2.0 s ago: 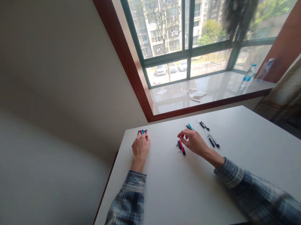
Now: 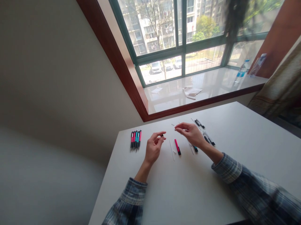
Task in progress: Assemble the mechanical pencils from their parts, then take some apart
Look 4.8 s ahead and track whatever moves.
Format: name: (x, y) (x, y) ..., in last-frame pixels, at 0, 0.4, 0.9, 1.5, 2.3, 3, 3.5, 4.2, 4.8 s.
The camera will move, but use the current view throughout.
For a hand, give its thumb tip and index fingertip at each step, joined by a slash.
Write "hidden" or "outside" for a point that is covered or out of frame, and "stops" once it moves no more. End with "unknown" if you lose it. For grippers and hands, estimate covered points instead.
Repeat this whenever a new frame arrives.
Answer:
black pencil grip section: (161, 136) hidden hidden hidden hidden (157, 141) (162, 144) stops
small silver cone tip: hidden hidden hidden hidden hidden (171, 133) (168, 140) stops
left hand: (163, 136)/(166, 133) (172, 117)/(175, 111) (178, 114)/(180, 115) (183, 115)/(185, 115) (173, 140)/(172, 142) (162, 141)/(161, 140) (166, 144)/(165, 143) stops
right hand: (176, 129)/(175, 129) (186, 117)/(185, 118) (191, 111)/(189, 113) (192, 110)/(190, 112) (186, 117)/(184, 118) (172, 135)/(171, 134) (169, 141)/(168, 140) (168, 141)/(168, 142) (168, 142)/(169, 143)

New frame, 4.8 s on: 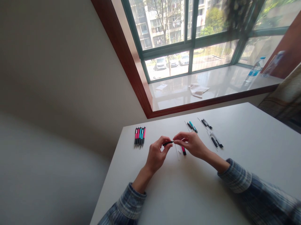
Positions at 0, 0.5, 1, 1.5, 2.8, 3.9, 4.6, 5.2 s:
black pencil grip section: (167, 143) (168, 144) (168, 145) (168, 145) (172, 140) (172, 138) (161, 137) (163, 141)
small silver cone tip: (173, 142) (174, 142) (175, 144) hidden hidden hidden (167, 141) hidden
left hand: (172, 144)/(171, 144) (173, 144)/(172, 144) (173, 145)/(173, 145) (174, 145)/(174, 145) (168, 142)/(164, 151) (170, 142)/(169, 147) (163, 137)/(163, 137) (168, 143)/(168, 144)
right hand: (174, 142)/(174, 143) (175, 142)/(174, 144) (175, 141)/(177, 148) (175, 142)/(179, 148) (177, 138)/(182, 144) (177, 134)/(183, 145) (181, 138)/(181, 139) (179, 142)/(180, 142)

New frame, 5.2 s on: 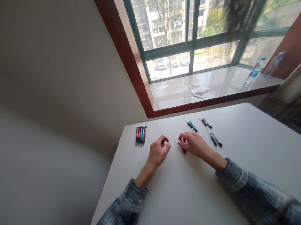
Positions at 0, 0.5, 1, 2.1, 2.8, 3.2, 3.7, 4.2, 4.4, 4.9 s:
pink pencil barrel with black clip: (183, 145) (183, 145) (183, 145) (183, 145) (172, 144) (172, 145) (167, 139) (163, 135) (161, 134) (163, 137)
black pencil grip section: (164, 141) (167, 144) (167, 144) (175, 151) (168, 147) (168, 148) (163, 143) (166, 142) (167, 139) (160, 138)
small silver cone tip: hidden hidden hidden (178, 151) hidden hidden hidden (168, 146) (169, 143) hidden
small white plastic insert: hidden hidden (179, 140) (177, 137) (177, 134) (176, 137) hidden hidden hidden hidden
left hand: (169, 143)/(169, 143) (173, 145)/(173, 146) (173, 146)/(173, 146) (182, 155)/(181, 148) (173, 145)/(174, 146) (174, 146)/(175, 146) (170, 142)/(170, 144) (167, 138)/(167, 140) (167, 137)/(167, 139) (164, 140)/(165, 143)
right hand: (180, 142)/(181, 142) (180, 149)/(180, 148) (181, 139)/(182, 141) (179, 137)/(179, 139) (179, 132)/(178, 133) (177, 136)/(175, 137) (179, 137)/(176, 136) (180, 142)/(176, 141) (175, 143)/(174, 140) (180, 138)/(179, 137)

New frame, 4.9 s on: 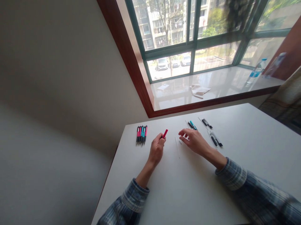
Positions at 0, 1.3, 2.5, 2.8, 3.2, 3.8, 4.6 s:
pink pencil barrel with black clip: (164, 136) (171, 143) (165, 141) stops
thin white refill tube: (177, 148) hidden (171, 138) (171, 139) (173, 138) stops
small metal spring: (180, 142) hidden (179, 132) (179, 131) (179, 133) (178, 135) hidden
left hand: (165, 139)/(165, 142) (174, 145)/(173, 143) (167, 142)/(167, 142) (169, 141)/(169, 143) (170, 142)/(170, 143) (171, 142)/(170, 143) (174, 141)/(174, 143)
right hand: (180, 138)/(179, 137) (178, 145)/(172, 148) (183, 135)/(178, 133) (181, 131)/(181, 127) (179, 133)/(179, 130) (178, 135)/(178, 131) (175, 141)/(173, 139)

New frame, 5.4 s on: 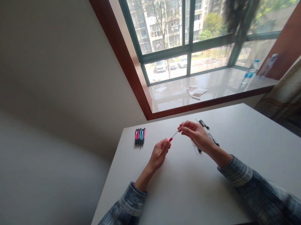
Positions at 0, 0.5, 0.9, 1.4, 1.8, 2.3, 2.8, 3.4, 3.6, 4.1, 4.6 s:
pink pencil barrel with black clip: (170, 141) (173, 141) (173, 143) (173, 142) (177, 142) (179, 139) (178, 138) stops
black pencil grip section: hidden hidden hidden hidden (158, 138) (159, 133) (157, 131) (158, 132) (158, 133) (159, 133) (163, 134)
thin white refill tube: (175, 134) (176, 135) (176, 135) (175, 132) (173, 128) (169, 131) (167, 134) (167, 136) (167, 136) (167, 135) (169, 136)
left hand: (169, 140)/(168, 150) (171, 140)/(173, 147) (173, 141)/(175, 146) (174, 141)/(176, 146) (162, 137)/(162, 137) (163, 133)/(160, 132) (157, 131)/(157, 130) (158, 132)/(159, 131) (159, 132)/(160, 132) (159, 132)/(160, 132) (164, 135)/(165, 133)
right hand: (181, 129)/(180, 128) (176, 137)/(175, 139) (176, 138)/(176, 141) (175, 140)/(173, 139) (175, 136)/(174, 135) (174, 136)/(172, 137) (174, 139)/(171, 138) stops

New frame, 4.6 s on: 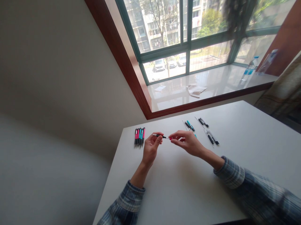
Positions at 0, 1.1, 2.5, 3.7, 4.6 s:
pink pencil barrel with black clip: (175, 139) (173, 143) (169, 145) (165, 145) (163, 148)
black pencil grip section: (161, 136) (164, 137) (159, 136) (155, 137) (157, 137)
left hand: (162, 137)/(163, 135) (166, 139)/(162, 133) (160, 137)/(160, 134) (156, 137)/(155, 134) (156, 135)/(160, 135)
right hand: (171, 141)/(169, 139) (170, 140)/(170, 146) (166, 143)/(167, 148) (165, 145)/(169, 154) (164, 163)/(159, 156)

